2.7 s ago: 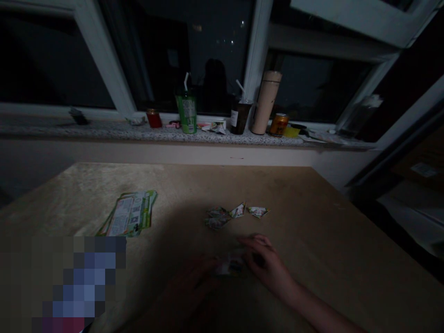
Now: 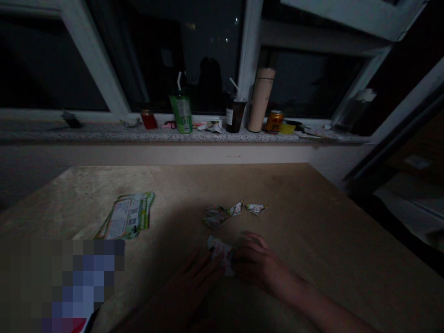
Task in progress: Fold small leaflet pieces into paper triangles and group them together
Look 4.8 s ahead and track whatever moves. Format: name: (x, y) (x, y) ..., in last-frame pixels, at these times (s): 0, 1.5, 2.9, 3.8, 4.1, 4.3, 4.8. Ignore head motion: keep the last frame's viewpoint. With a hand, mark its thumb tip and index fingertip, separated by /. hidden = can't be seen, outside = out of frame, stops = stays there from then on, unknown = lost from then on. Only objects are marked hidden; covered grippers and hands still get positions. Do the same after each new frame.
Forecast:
left hand: (211, 320)/(228, 268) (216, 329)/(231, 271) (214, 327)/(231, 271) (215, 332)/(233, 273) outside/(232, 272) outside/(231, 271) outside/(230, 268)
right hand: (235, 273)/(233, 276) (230, 249)/(234, 251) (229, 250)/(232, 249) (228, 252)/(232, 249) (228, 251)/(232, 247) (228, 252)/(232, 247) (230, 264)/(235, 249)

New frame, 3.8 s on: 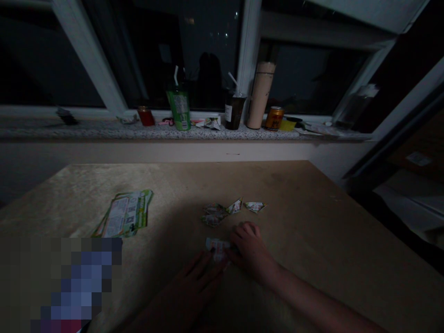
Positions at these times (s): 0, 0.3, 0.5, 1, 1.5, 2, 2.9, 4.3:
left hand: (213, 329)/(231, 271) (215, 330)/(231, 270) outside/(230, 269) outside/(229, 266) outside/(230, 269) outside/(230, 269) outside/(231, 269) outside/(229, 273)
right hand: (227, 250)/(230, 247) (226, 249)/(230, 245) (226, 249)/(231, 245) (229, 262)/(233, 247) (227, 265)/(232, 248) (231, 260)/(233, 247) (239, 254)/(236, 247) (228, 267)/(232, 249)

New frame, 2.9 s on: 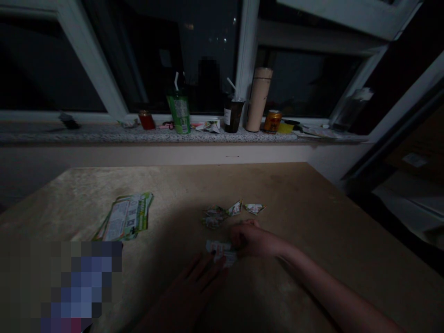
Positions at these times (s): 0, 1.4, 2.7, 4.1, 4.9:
left hand: outside/(232, 271) outside/(229, 275) (218, 317)/(232, 266) (209, 289)/(220, 257) (207, 278)/(223, 264)
right hand: (239, 256)/(236, 249) (228, 269)/(232, 251) (225, 253)/(213, 247) (235, 262)/(227, 259) (230, 279)/(223, 265)

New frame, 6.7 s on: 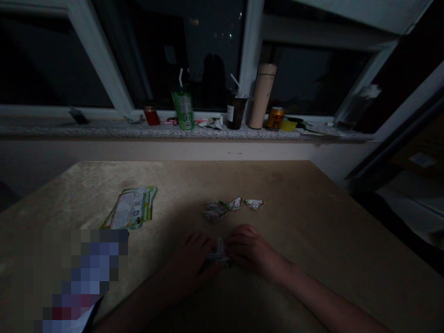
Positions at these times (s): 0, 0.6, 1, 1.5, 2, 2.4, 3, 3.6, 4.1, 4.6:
left hand: (219, 264)/(220, 251) (217, 247)/(217, 252) (216, 248)/(217, 251) (214, 247)/(217, 250) (213, 247)/(217, 250) (226, 293)/(232, 268) (232, 310)/(223, 265) (237, 320)/(225, 261) stops
right hand: (229, 258)/(224, 256) (228, 252)/(228, 252) (227, 250)/(226, 250) (224, 250)/(224, 248) (223, 252)/(226, 247) (226, 253)/(225, 251) (224, 257)/(224, 252) (230, 256)/(227, 249) (236, 257)/(229, 246) (242, 254)/(231, 248)

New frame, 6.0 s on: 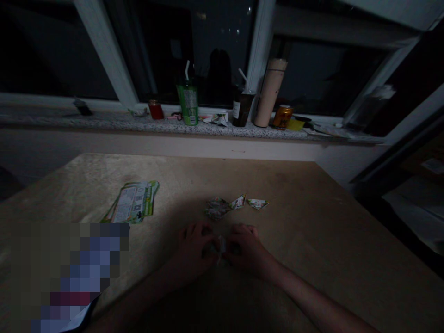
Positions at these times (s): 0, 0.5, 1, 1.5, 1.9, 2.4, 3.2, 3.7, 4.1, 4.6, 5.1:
small folded leaflet piece: (219, 248) (217, 251) (217, 253) (220, 251) (221, 251) (221, 249) (221, 250) (225, 255) (219, 250) stops
left hand: (212, 255)/(219, 249) (203, 256)/(220, 250) (200, 249)/(218, 252) (214, 260)/(214, 241) (213, 261)/(213, 243) (212, 255)/(212, 247) (197, 246)/(211, 246) (215, 270)/(228, 257) (224, 309)/(235, 262) (226, 306)/(240, 269) (227, 301)/(238, 262)
right hand: (225, 253)/(228, 253) (225, 255)/(228, 254) (226, 255)/(229, 254) (232, 257)/(231, 243) (232, 260)/(233, 244) (233, 259)/(235, 250) (234, 255)/(240, 255) (235, 264)/(236, 260) (233, 261)/(238, 256) (235, 255)/(237, 253) (243, 256)/(234, 248)

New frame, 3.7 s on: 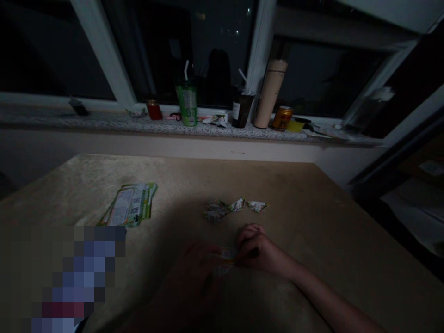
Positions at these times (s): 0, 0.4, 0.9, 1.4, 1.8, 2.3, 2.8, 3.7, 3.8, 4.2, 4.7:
small folded leaflet piece: (225, 259) (218, 254) (217, 253) (218, 253) (217, 253) (218, 253) (217, 253) (216, 253) (216, 253) (216, 253) (220, 262)
left hand: (214, 275)/(228, 262) (223, 316)/(234, 266) (225, 312)/(240, 273) (227, 307)/(238, 266) (230, 312)/(239, 269) (231, 305)/(239, 264) (229, 308)/(238, 266) (228, 313)/(237, 267) (229, 313)/(238, 267) (226, 311)/(237, 269) (199, 266)/(222, 259)
right hand: (235, 269)/(235, 264) (233, 265)/(238, 260) (235, 259)/(237, 257) (243, 260)/(233, 252) (238, 257)/(236, 256) (238, 257)/(233, 256) stops

